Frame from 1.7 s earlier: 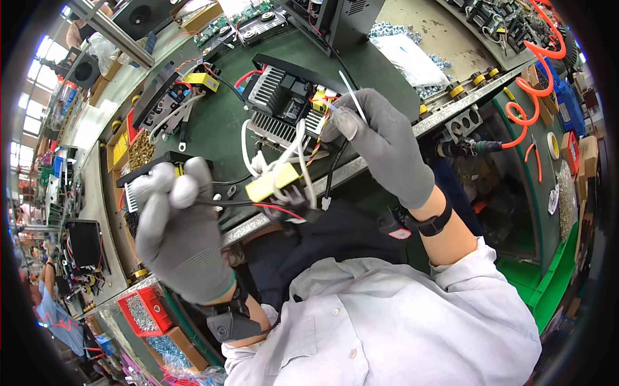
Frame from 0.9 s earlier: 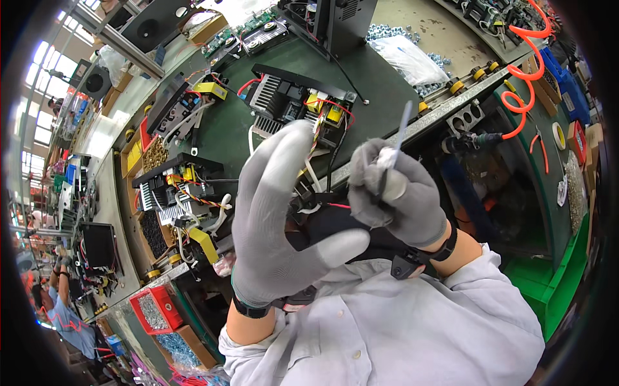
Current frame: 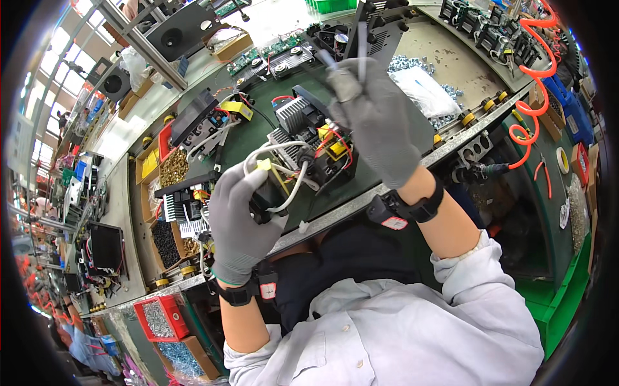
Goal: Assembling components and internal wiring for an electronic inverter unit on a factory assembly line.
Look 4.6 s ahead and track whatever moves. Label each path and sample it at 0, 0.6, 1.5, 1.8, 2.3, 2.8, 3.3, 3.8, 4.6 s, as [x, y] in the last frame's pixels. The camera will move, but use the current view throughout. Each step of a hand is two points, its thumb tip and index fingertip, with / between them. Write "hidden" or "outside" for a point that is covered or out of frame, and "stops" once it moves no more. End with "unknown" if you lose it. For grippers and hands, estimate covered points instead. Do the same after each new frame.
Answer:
inverter circuit assembly with heat sinks and yellow transformer: [305, 138] [300, 137] [300, 141] [308, 138] [309, 145] [315, 152] [313, 148] [308, 145] [305, 154]
white cable tie: [332, 64] [316, 86] [310, 71] outside [283, 117] [281, 143] [283, 137] [292, 143] [287, 147]
white cable tie: [363, 46] [328, 87] [337, 54] outside [282, 114] [271, 149] [281, 138] [271, 127] [278, 99]
left hand: [274, 207]/[263, 172] [251, 125]/[235, 103] [292, 164]/[283, 146] [305, 137]/[295, 127] [308, 141]/[295, 138] [307, 146]/[295, 135] [302, 143]/[293, 137] [310, 158]/[312, 163] [291, 158]/[298, 152]
right hand: [338, 71]/[337, 76] [325, 94]/[333, 88] [313, 78]/[314, 88] [352, 26]/[342, 21] [296, 125]/[304, 112] [293, 139]/[297, 126] [296, 132]/[296, 123] [288, 139]/[291, 122] [271, 133]/[285, 129]

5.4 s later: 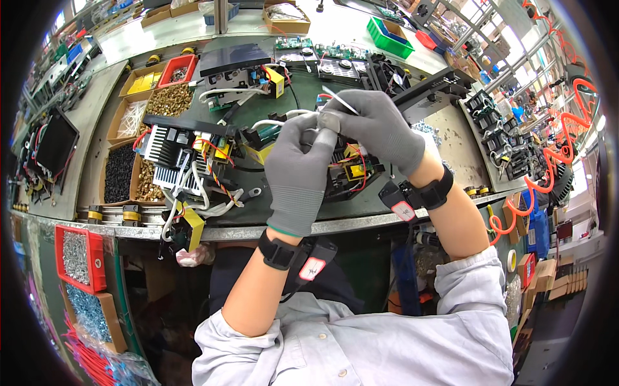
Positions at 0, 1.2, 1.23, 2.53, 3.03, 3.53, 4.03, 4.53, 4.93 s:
inverter circuit assembly with heat sinks and yellow transformer: [339, 157] [327, 136] [327, 135] [327, 151] [326, 136] [299, 98] [314, 108] stops
inverter circuit assembly with heat sinks and yellow transformer: [239, 73] [239, 73] [239, 73] [229, 67] outside [441, 157] [405, 190] [417, 190] [410, 183]
white cable tie: [317, 130] [339, 111] [341, 111] [332, 196] [318, 156] [321, 141] [323, 124] [326, 105] [326, 105]
white cable tie: [340, 100] [324, 188] [328, 186] hidden outside [529, 141] [443, 213] [474, 207] [489, 188]
left hand: [327, 133]/[321, 128] [310, 156]/[308, 136] [310, 157]/[307, 138] [321, 192]/[301, 154] [356, 211]/[371, 192] [349, 133]/[360, 115] [343, 202]/[350, 179] [380, 181]/[394, 141] [368, 219]/[379, 180]
right hand: [324, 116]/[326, 116] [331, 167]/[335, 165] [333, 167]/[336, 165] [265, 61]/[279, 73] outside [505, 134]/[494, 131] [446, 187]/[423, 190] [471, 198]/[442, 182] [436, 187]/[442, 176]

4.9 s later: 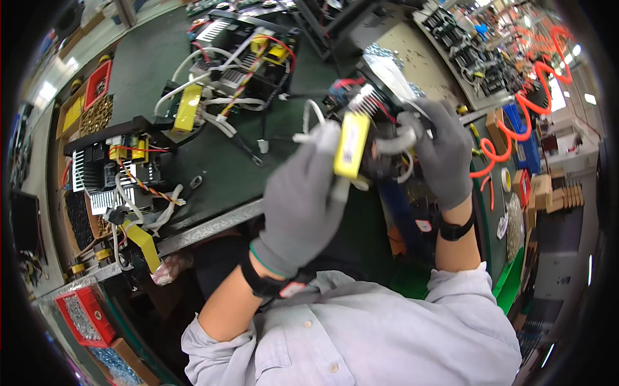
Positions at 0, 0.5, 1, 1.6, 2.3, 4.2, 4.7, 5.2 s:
inverter circuit assembly with heat sinks and yellow transformer: [377, 121] [355, 125] [380, 115] [391, 133] [379, 131] [373, 130] [396, 132] [389, 130]
white cable tie: [481, 112] [453, 112] [423, 113] [378, 170] [357, 167] hidden [369, 177] [363, 180]
left hand: [336, 174]/[335, 125] [377, 224]/[381, 212] [321, 218]/[320, 202] [341, 187]/[340, 162] [335, 189]/[334, 160] [329, 191]/[321, 179] [342, 201]/[342, 195] [345, 201]/[343, 188]
right hand: [413, 118]/[417, 103] [411, 120]/[420, 113] [412, 120]/[418, 102] [393, 176]/[401, 167] [376, 176]/[383, 174] [367, 175]/[371, 175] [384, 180]/[365, 169] [382, 184]/[365, 167]

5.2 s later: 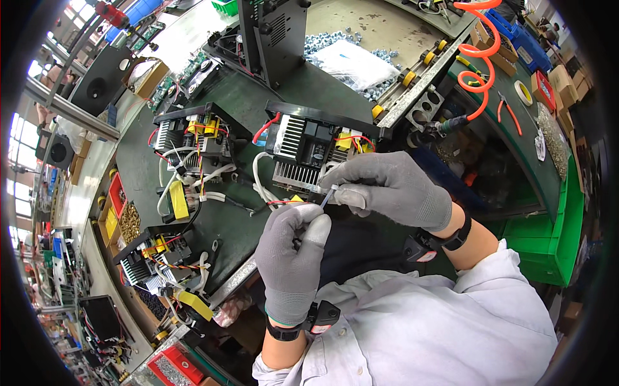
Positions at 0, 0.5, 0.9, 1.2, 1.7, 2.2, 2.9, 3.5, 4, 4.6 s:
orange-handled cutting pliers: [507, 110] [507, 110] [507, 110] [507, 110] [507, 110] [507, 110] [507, 110] [496, 113] [501, 149] [370, 197]
white cable tie: [328, 198] [330, 198] [328, 195] [329, 201] [330, 189] [330, 177] [311, 178] [317, 176] [320, 183] [324, 194]
left hand: [321, 222]/[314, 212] [323, 223]/[316, 212] [326, 219]/[315, 209] [326, 223]/[316, 214] [324, 205]/[314, 201] [326, 191]/[313, 185] [307, 191]/[302, 180] [318, 197]/[308, 181] [302, 159]/[304, 150] [318, 172]/[314, 165]
right hand: [343, 195]/[326, 184] [341, 196]/[327, 184] [341, 197]/[328, 188] [341, 201]/[326, 189] [332, 197]/[324, 188] [347, 159]/[345, 152] [495, 99]/[516, 94] [495, 122]/[502, 122] [483, 184]/[482, 141] [397, 227]/[392, 183]

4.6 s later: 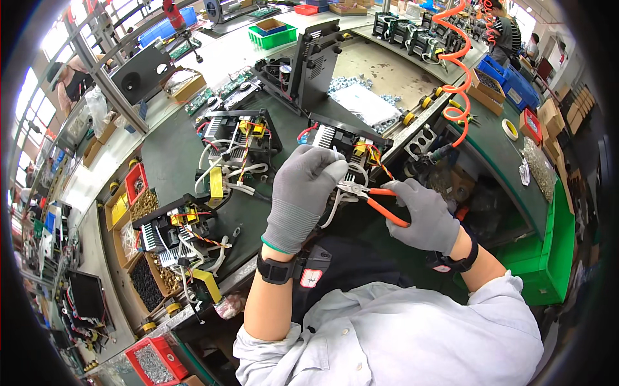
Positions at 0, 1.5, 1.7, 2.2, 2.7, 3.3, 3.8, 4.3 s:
orange-handled cutting pliers: [374, 199] [243, 159] [230, 176] [206, 260] [200, 267] [304, 238] [519, 166] [515, 165]
white cable tie: hidden [217, 117] [185, 115] hidden hidden hidden hidden hidden
left hand: [341, 166]/[338, 162] [217, 126]/[216, 127] [186, 132]/[186, 129] [170, 247]/[176, 238] [169, 243]/[173, 232] [105, 247]/[104, 241] [90, 228]/[90, 221] [143, 275]/[130, 262]
right hand: [395, 224]/[392, 187] [266, 177]/[289, 156] [263, 195]/[272, 171] [247, 277]/[239, 235] [244, 279]/[235, 244] [359, 243]/[349, 196] [506, 160]/[510, 165] [502, 151]/[507, 147]

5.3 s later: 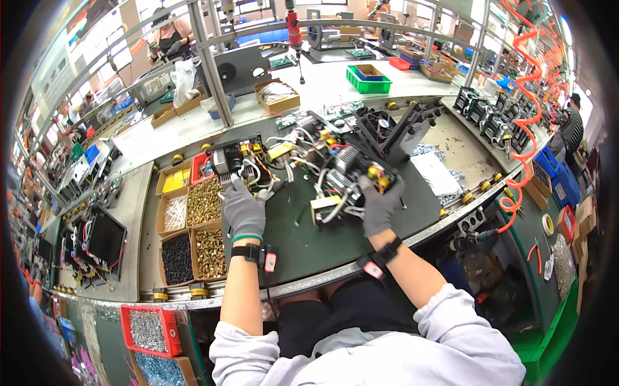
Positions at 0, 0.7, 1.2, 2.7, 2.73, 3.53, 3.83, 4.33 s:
inverter circuit assembly with heat sinks and yellow transformer: [240, 162] [242, 164] [242, 164] [241, 169] [241, 169] [222, 155] [220, 160] [154, 122]
black metal chassis with cooling fan: [392, 132] [395, 129] [380, 96] [264, 243] stops
left hand: [263, 193]/[231, 178] [274, 243]/[259, 221] [274, 279]/[261, 259] [274, 205]/[246, 202] [272, 205]/[247, 202] [189, 196]/[177, 186] [216, 201]/[220, 197] [126, 164]/[127, 151]
right hand: [365, 179]/[390, 171] [415, 107]/[412, 102] [399, 81]/[394, 73] [265, 152]/[237, 136] [263, 155]/[237, 136] [229, 143]/[233, 125] [227, 157]/[226, 134] [156, 114]/[174, 86]

